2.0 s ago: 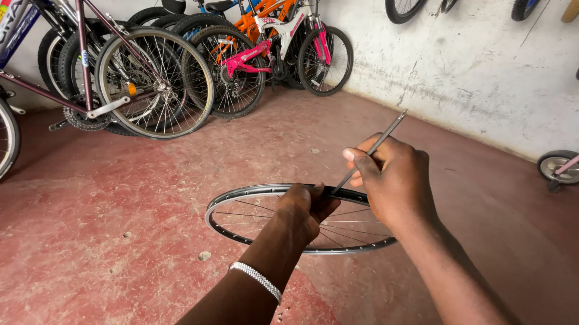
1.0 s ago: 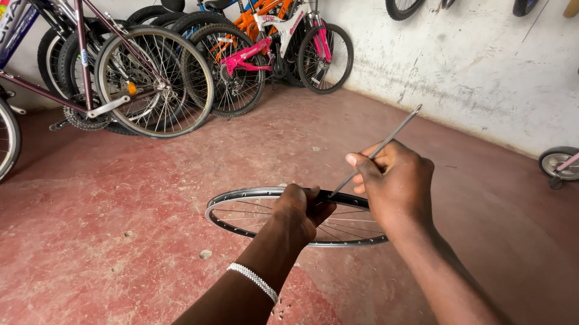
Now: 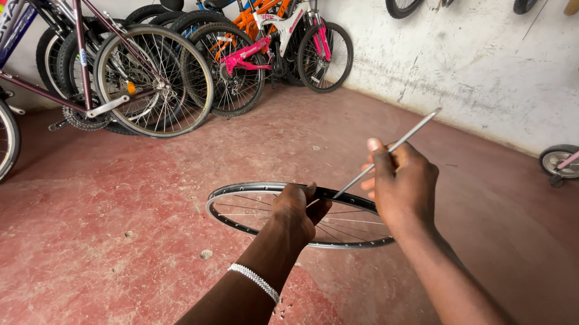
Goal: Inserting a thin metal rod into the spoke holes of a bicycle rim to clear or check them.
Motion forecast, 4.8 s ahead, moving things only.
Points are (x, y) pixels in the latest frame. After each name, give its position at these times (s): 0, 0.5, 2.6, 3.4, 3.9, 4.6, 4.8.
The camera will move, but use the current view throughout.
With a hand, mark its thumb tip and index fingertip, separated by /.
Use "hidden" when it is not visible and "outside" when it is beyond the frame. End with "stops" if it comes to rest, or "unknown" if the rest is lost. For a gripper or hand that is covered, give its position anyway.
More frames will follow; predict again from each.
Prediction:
thin metal rod: (388, 153) (394, 160) (373, 162) (371, 153) (368, 156) (369, 158) (363, 154)
left hand: (309, 184)/(309, 189) (300, 182)/(302, 189) (269, 186)/(298, 196) (278, 189)/(300, 196) (280, 187)/(300, 194) stops
right hand: (377, 147)/(373, 164) (409, 143)/(390, 174) (371, 149)/(365, 165) (363, 162)/(361, 157) (362, 163)/(358, 159) (350, 163)/(357, 160) (351, 163)/(350, 160)

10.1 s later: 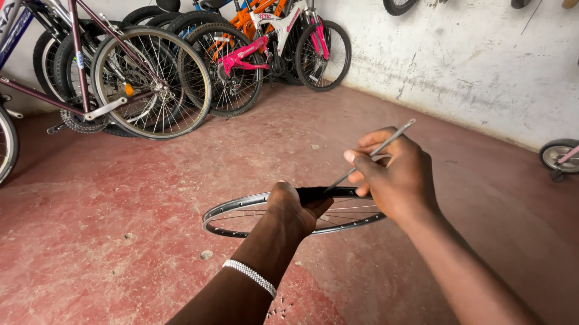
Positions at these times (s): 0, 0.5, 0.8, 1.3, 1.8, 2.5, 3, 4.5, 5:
black and silver spoked bicycle rim: (297, 212) (298, 212) (298, 211) (298, 212) (298, 211) (289, 206) (282, 207) (291, 214) (291, 215)
thin metal rod: (370, 155) (371, 148) (370, 151) (364, 153) (354, 151) (377, 152) (383, 155) (380, 145) (375, 146)
left hand: (287, 184)/(298, 192) (288, 184)/(299, 192) (288, 184)/(299, 192) (287, 184)/(300, 191) (298, 187)/(308, 195) (282, 176)/(289, 185) (260, 178)/(275, 185) (290, 172)/(305, 181) (292, 172)/(307, 181)
right hand: (357, 158)/(359, 151) (368, 153)/(361, 150) (366, 157)/(360, 152) (360, 159)/(356, 157) (344, 159)/(354, 171) (370, 145)/(373, 155) (374, 148)/(378, 155) (376, 136)/(373, 148) (367, 140)/(364, 152)

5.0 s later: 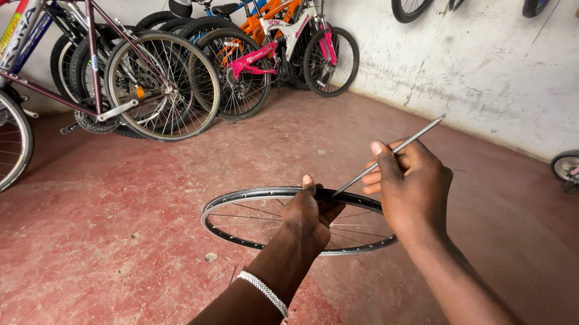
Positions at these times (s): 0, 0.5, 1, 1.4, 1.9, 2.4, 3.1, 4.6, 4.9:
thin metal rod: (389, 155) (375, 152) (368, 153) (371, 150) (380, 151) (385, 156) (380, 147) (381, 150) (380, 145)
right hand: (381, 150)/(378, 161) (358, 157)/(356, 160) (349, 165)/(355, 167) (354, 165)/(352, 159) (363, 160)/(365, 150) (368, 156)/(375, 147) (372, 153)/(370, 147) (375, 144)/(379, 139) (366, 149)/(386, 158)

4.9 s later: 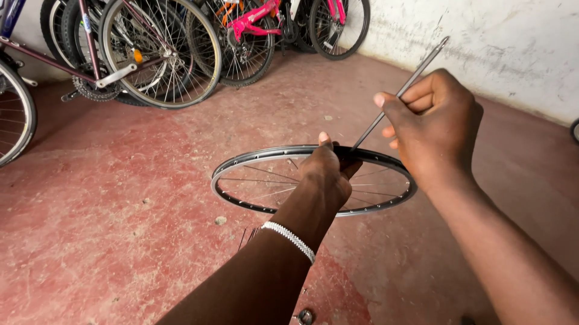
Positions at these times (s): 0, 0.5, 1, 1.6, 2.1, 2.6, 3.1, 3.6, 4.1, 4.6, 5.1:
black and silver spoked bicycle rim: (314, 181) (315, 182) (316, 182) (314, 184) (314, 180) (314, 180) (313, 181) (314, 177) (313, 177) (309, 175) (291, 173)
thin metal rod: (400, 94) (403, 92) (396, 92) (400, 99) (401, 92) (400, 95) (402, 97) (392, 102) (408, 104) (422, 101) (405, 107)
left hand: (319, 135)/(335, 144) (322, 136)/(337, 145) (322, 136)/(336, 146) (320, 137)/(334, 147) (320, 134)/(334, 143) (319, 135)/(333, 144) (317, 136)/(330, 145) (317, 143)/(330, 154) (315, 143)/(328, 152) (304, 130)/(315, 144) (256, 120)/(298, 143)
right hand: (383, 100)/(405, 108) (388, 98)/(410, 103) (382, 100)/(398, 102) (386, 100)/(401, 105) (385, 100)/(399, 108) (386, 102)/(386, 99) (389, 109)/(389, 98) (376, 106)/(387, 107) (405, 96)/(401, 102) (422, 92)/(416, 96) (414, 95)/(406, 97)

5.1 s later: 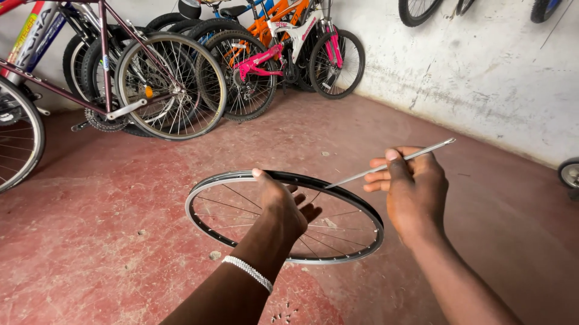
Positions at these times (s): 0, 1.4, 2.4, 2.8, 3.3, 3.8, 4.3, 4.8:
black and silver spoked bicycle rim: (285, 217) (283, 226) (313, 226) (308, 228) (310, 226) (312, 222) (311, 226) (311, 226)
thin metal rod: (390, 163) (392, 162) (382, 149) (384, 154) (390, 155) (382, 147) stops
left hand: (254, 167)/(293, 187) (325, 191)/(320, 195) (335, 193)/(335, 191) (333, 193)/(333, 192) stops
right hand: (397, 154)/(391, 154) (395, 154)/(387, 157) (374, 154)/(369, 152) (372, 157)/(373, 144) (371, 153)/(376, 152) (367, 151)/(377, 156) (369, 156)/(371, 157) (375, 154)/(376, 153)

